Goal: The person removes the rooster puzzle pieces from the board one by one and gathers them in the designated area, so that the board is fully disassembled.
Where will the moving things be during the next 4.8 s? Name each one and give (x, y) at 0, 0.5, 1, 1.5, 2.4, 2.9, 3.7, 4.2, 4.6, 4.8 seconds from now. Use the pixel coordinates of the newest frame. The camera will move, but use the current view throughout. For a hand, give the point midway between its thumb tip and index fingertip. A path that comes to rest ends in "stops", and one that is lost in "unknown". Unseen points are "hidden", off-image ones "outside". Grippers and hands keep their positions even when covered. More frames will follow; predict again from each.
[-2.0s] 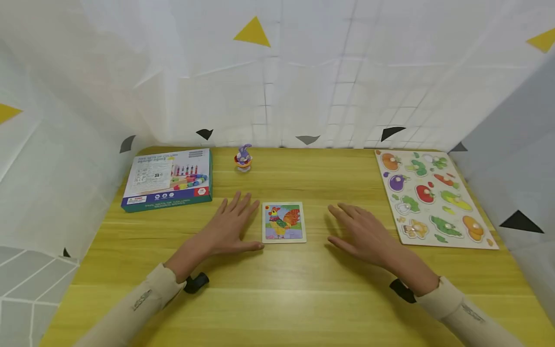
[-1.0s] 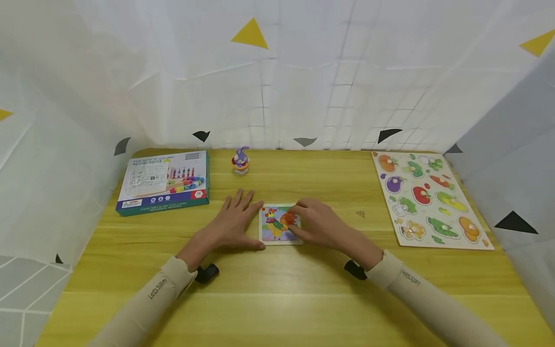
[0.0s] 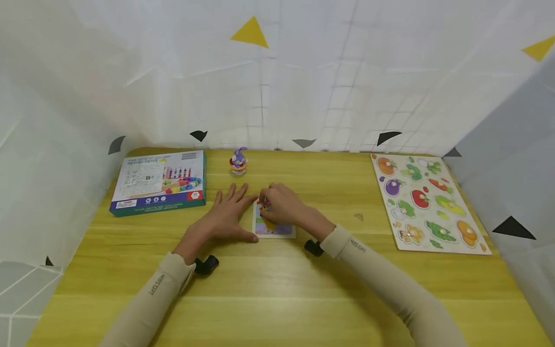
rooster head puzzle piece: (261, 206) (261, 206) (260, 204) (261, 205) (260, 207) (260, 208) (263, 205) (279, 205) (297, 201) (302, 201)
right hand: (266, 208) (266, 207) (265, 206) (265, 208) (265, 207) (265, 206) (267, 204) (283, 207) (299, 203) (305, 203)

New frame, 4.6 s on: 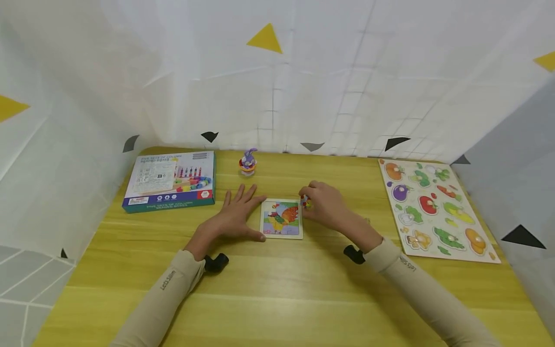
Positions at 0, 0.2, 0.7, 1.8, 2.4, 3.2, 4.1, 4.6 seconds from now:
right hand: (307, 205) (313, 205) (316, 210) (315, 206) (294, 205) (282, 209) stops

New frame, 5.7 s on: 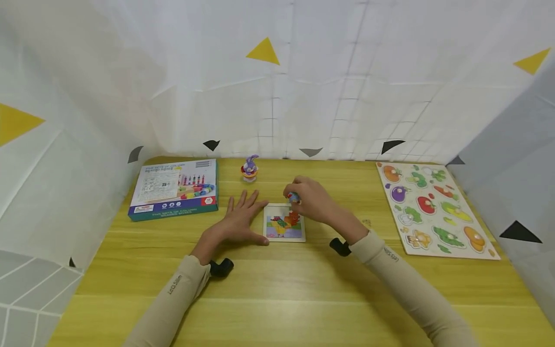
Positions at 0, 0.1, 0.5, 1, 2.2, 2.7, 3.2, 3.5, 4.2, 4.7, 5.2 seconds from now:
blue sky puzzle piece: (294, 199) (297, 197) (310, 199) (324, 201) (333, 209) stops
right hand: (294, 201) (296, 201) (310, 202) (324, 205) (332, 212) (333, 212) (332, 210) (325, 210) (304, 211) (296, 212) (295, 213)

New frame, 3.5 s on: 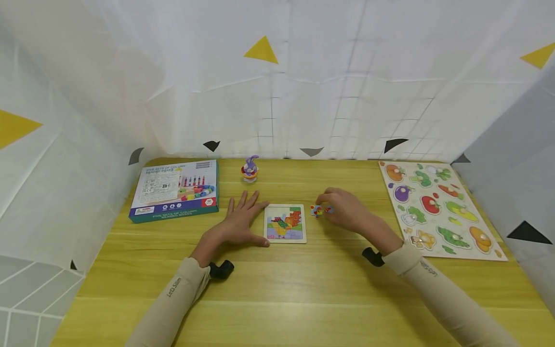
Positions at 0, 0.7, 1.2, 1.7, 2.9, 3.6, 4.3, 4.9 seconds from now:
right hand: (327, 210) (305, 212) (297, 213) stops

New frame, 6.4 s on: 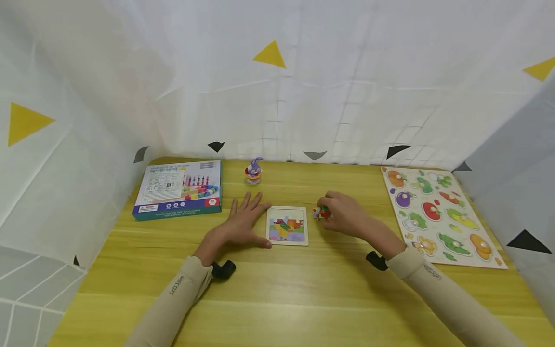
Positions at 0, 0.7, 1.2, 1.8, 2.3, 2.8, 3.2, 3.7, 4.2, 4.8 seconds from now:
green and red rooster tail puzzle piece: (325, 212) (339, 213) (350, 213) stops
right hand: (327, 216) (342, 216) (352, 217) (354, 217) (353, 217) (354, 216) (349, 215) (337, 214) (326, 215) (310, 218)

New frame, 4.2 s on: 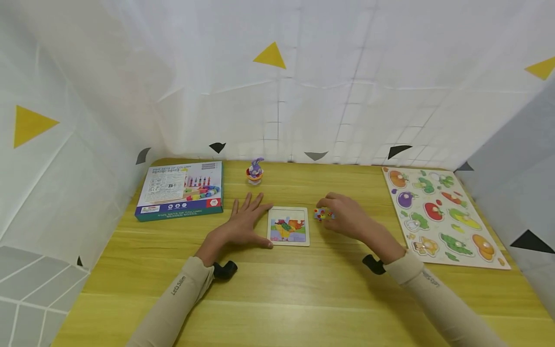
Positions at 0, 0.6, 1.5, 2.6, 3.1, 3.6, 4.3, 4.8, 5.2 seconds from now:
rooster chest puzzle piece: (277, 226) (277, 226) (277, 226) (277, 226) (276, 225) (276, 223) (277, 223) (283, 221) (290, 224)
right hand: (327, 215) (311, 218) (293, 222) (280, 227) (279, 227) (279, 225) (278, 224) (283, 222) (295, 227)

